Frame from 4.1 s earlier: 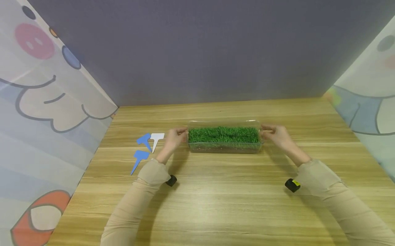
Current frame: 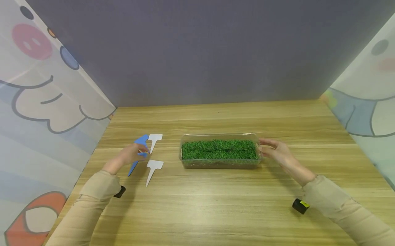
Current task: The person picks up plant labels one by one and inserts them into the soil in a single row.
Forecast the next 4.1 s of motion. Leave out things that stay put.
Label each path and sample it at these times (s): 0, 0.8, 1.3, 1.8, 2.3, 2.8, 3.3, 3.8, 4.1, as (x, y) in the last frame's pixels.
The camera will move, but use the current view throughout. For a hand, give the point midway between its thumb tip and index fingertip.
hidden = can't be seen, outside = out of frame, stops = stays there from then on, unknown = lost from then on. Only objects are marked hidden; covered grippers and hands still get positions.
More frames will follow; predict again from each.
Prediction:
blue T-shaped plant label: (137, 159) (138, 158) (138, 157) (137, 157) (135, 157) (134, 154) (138, 149) (150, 138) (161, 132)
left hand: (143, 157) (136, 160) (135, 159) (133, 160) (132, 159) (131, 151) (135, 145) (148, 135) (160, 128)

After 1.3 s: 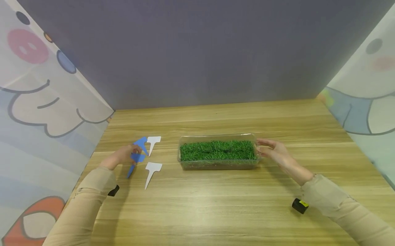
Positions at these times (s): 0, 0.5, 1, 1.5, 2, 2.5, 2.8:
blue T-shaped plant label: (136, 160) (135, 160) (134, 160) (132, 157) (136, 152) (149, 140) (160, 134)
left hand: (133, 162) (132, 162) (131, 162) (130, 153) (133, 147) (146, 137) (158, 130)

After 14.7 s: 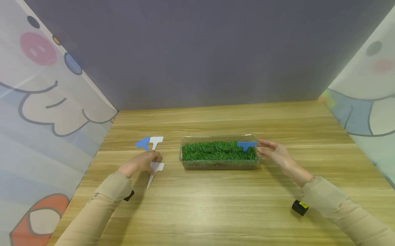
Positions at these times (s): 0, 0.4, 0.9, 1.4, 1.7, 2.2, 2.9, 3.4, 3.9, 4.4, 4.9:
white T-shaped plant label: (156, 169) (156, 168) (155, 168) (154, 168) (155, 166) (156, 164) (158, 153) (163, 145) (174, 140) (188, 137) (203, 138)
left hand: (154, 170) (153, 170) (152, 171) (152, 170) (153, 167) (155, 163) (157, 152) (164, 142) (175, 138) (189, 136) (205, 136)

